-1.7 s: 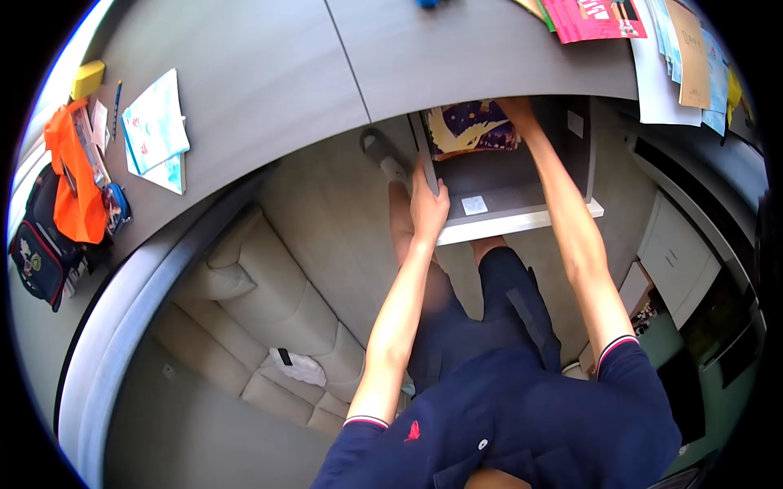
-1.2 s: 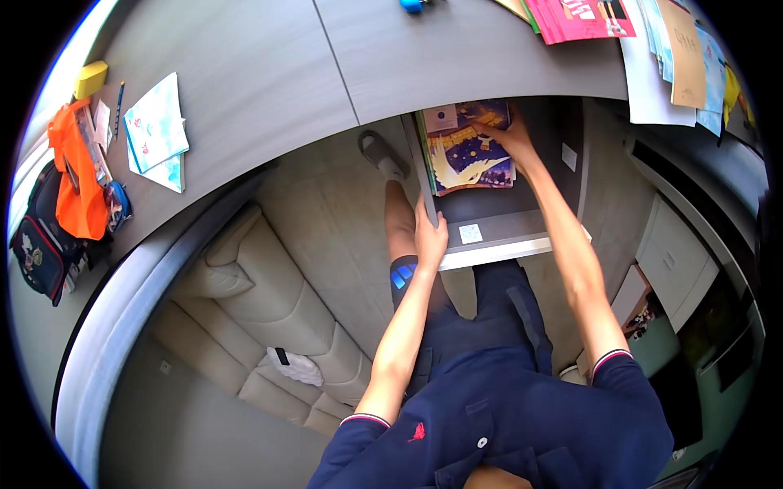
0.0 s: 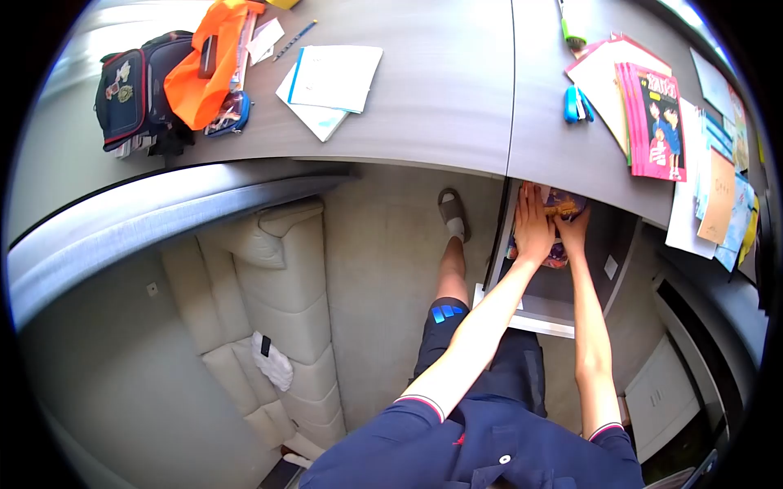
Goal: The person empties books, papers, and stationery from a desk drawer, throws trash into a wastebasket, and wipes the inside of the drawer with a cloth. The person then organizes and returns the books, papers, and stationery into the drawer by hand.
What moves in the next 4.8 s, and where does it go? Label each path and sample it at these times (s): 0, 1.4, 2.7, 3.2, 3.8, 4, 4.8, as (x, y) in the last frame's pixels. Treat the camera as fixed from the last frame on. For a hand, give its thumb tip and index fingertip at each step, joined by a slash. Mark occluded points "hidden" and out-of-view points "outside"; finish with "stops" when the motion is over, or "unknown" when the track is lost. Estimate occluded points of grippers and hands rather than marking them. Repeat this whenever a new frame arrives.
pair of light blue notebooks: (332, 83) (318, 85) (343, 115) (480, 229) (714, 203) (718, 313) (590, 222)
left hand: (549, 217)/(535, 186) (161, 231)/(180, 245) (331, 139)/(321, 133) (470, 216)/(472, 201) (701, 250)/(696, 233) (716, 333)/(713, 318) (584, 280)/(582, 279)
right hand: (555, 212)/(586, 198) (328, 72)/(333, 41) (349, 125)/(375, 92) (492, 219)/(521, 181) (714, 232)/(716, 209) (715, 318)/(719, 291) (596, 219)/(603, 213)

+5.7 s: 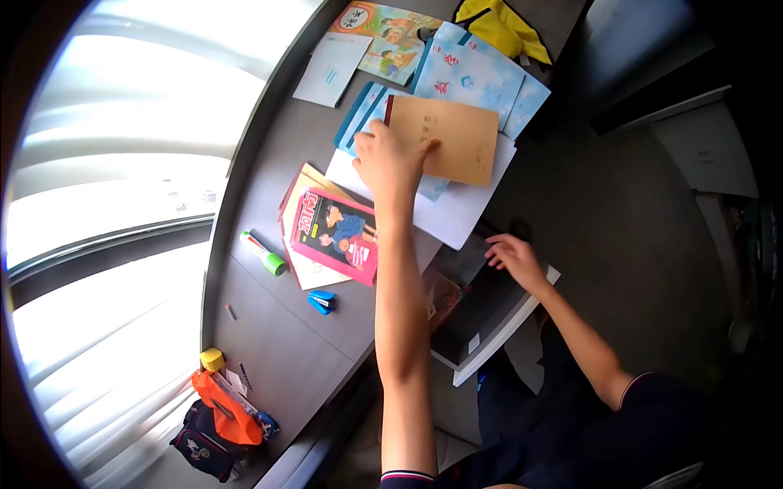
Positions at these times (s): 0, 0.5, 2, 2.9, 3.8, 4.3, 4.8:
single brown notebook: (444, 139) (510, 249) (487, 303) hidden hidden hidden (455, 241)
light blue math notebooks: (477, 79) (477, 79) (477, 79) (477, 79) (536, 53) (419, 127) (561, 258)
stack of light blue Chinese notebooks: (373, 120) (373, 120) (413, 143) (413, 141) (407, 140) (393, 162) (536, 282)
left hand: (428, 142)/(389, 131) (453, 175)/(433, 160) (396, 131)/(365, 122) (395, 132)/(348, 116) (375, 172)/(378, 172) (366, 124)/(376, 125) unknown
right hand: (492, 249)/(488, 240) (535, 264)/(520, 255) (520, 280)/(505, 278) (483, 242)/(484, 257) (525, 19)/(523, 2) (423, 109)/(432, 91) unknown

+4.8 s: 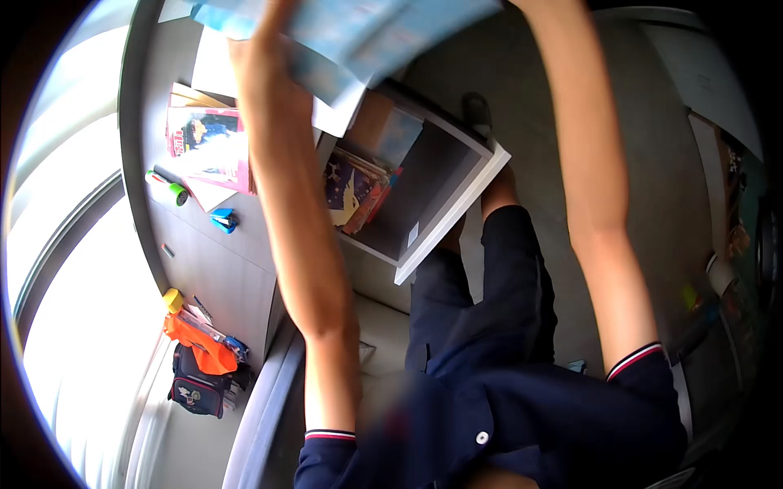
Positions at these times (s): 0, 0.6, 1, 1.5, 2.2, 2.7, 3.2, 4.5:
gray desk drawer with white front: (416, 183) (416, 183) (416, 183) (416, 183) (416, 183) (416, 183) (416, 183) (400, 190)
stack of books with purple cover: (355, 189) (355, 189) (355, 189) (355, 189) (355, 189) (355, 189) (355, 189) (354, 214)
pair of light blue notebooks: (399, 134) (399, 134) (382, 122) hidden hidden hidden hidden hidden
single brown notebook: (371, 120) (371, 120) (368, 114) (360, 101) (363, 123) (363, 123) hidden hidden
light blue math notebooks: (487, 127) (608, 287) (585, 269) (554, 265) (476, 227) (400, 185) (366, 152) hidden
stack of light blue Chinese notebooks: (459, 171) (580, 283) (555, 272) (522, 266) (464, 155) (447, 214) hidden hidden

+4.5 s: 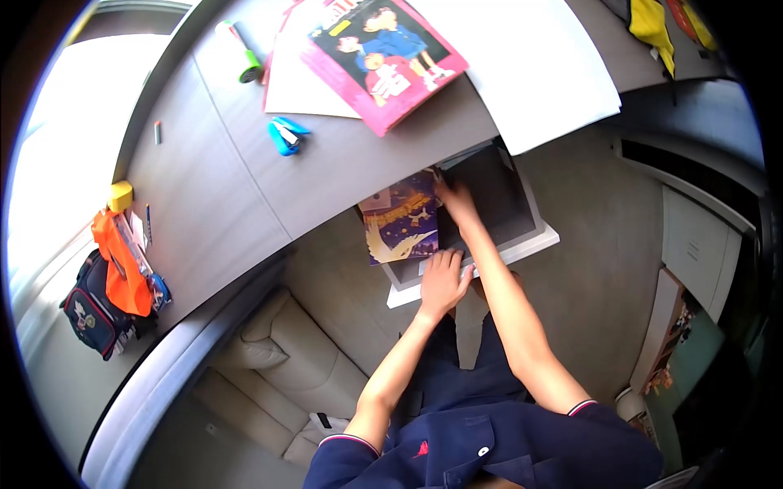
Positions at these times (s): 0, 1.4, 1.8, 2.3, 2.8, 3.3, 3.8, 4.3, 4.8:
stack of books with purple cover: (401, 220) (382, 204) (382, 204) (382, 204) (382, 204) (382, 204) (382, 204) (382, 204) (413, 190)
stack of white paper: (526, 64) (619, 170) (668, 170) (617, 21) (564, 257) (511, 236) (517, 235) (503, 250) (495, 253)
left hand: (469, 269)/(459, 252) (590, 223)/(621, 199) (622, 131)/(628, 86) (531, 172)/(535, 146) (437, 190)/(443, 168) (405, 222)/(407, 220) (440, 225)/(458, 227) (386, 222)/(416, 210) (380, 216)/(407, 202)
right hand: (433, 184)/(442, 181) (651, 182)/(622, 151) (694, 133)/(693, 87) (660, 65)/(658, 44) (583, 269)/(580, 247) (532, 236)/(537, 222) (531, 254)/(529, 236) (521, 257)/(524, 249) (515, 246)/(516, 230)

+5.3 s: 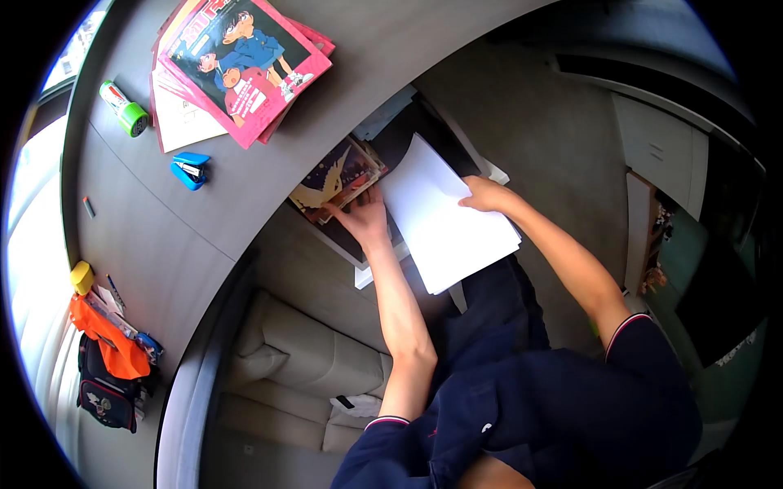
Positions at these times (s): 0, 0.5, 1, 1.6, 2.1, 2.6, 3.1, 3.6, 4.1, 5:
gray desk drawer with white front: (398, 183) (398, 183) (398, 183) (398, 183) (398, 183) (400, 189) (402, 192) (406, 195) (407, 197) (413, 203)
stack of books with purple cover: (336, 178) (339, 180) (337, 174) (338, 174) (337, 189) (337, 189) (337, 189) (337, 189) (337, 189) (355, 195)
stack of white paper: (444, 214) (416, 225) (403, 214) (401, 210) (388, 205) (386, 227) (377, 221) (377, 223) (369, 220) (383, 207)
left hand: (323, 198)/(345, 178) (321, 190)/(334, 179) (321, 187)/(336, 176) (327, 189)/(344, 180) (358, 203)/(370, 194) (349, 264)/(365, 272) (351, 262)/(363, 269) (358, 268)/(365, 272) (358, 267)/(366, 272) (363, 270)/(369, 276)
right hand: (459, 200)/(459, 185) (405, 208)/(402, 203) (391, 202)/(393, 190) (381, 175)/(375, 179) (374, 156)/(369, 153) (402, 210)/(398, 200) (389, 190)/(384, 180) (404, 217)/(405, 210) (392, 203)/(389, 198) (377, 220)/(378, 219)

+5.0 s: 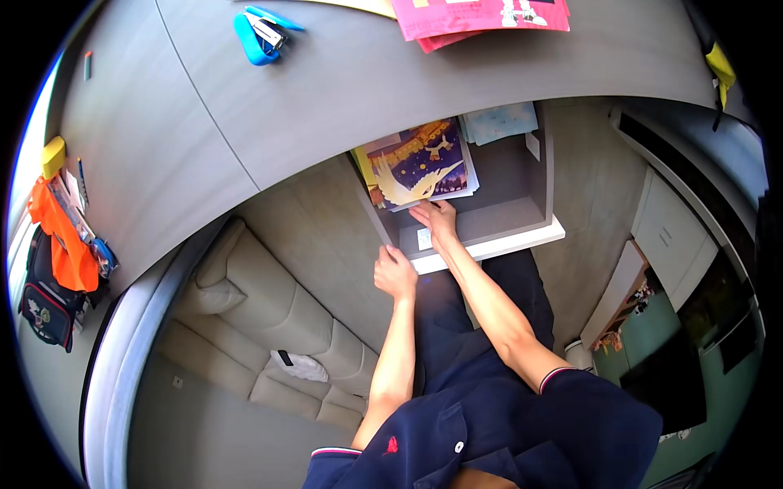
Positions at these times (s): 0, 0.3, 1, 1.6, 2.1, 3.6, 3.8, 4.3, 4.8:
gray desk drawer with white front: (462, 196) (461, 195) (504, 226) (504, 226) (504, 226) (504, 226) (504, 226) (504, 226) (465, 185)
stack of books with purple cover: (414, 163) (418, 167) (480, 221) stops
stack of white paper: (450, 192) (477, 169) stops
stack of pink comic books: (480, 17) (480, 17) (480, 17) hidden (632, 8) (660, 11) stops
stack of tan notebooks with red spines: (357, 6) (357, 6) (357, 6) (357, 6) (357, 6) outside (508, 33) (496, 100) (503, 123)
left hand: (389, 246)/(390, 254) (391, 247)/(390, 254) (397, 160)/(354, 138) unknown
right hand: (422, 198)/(420, 196) (421, 194)/(420, 189) outside unknown

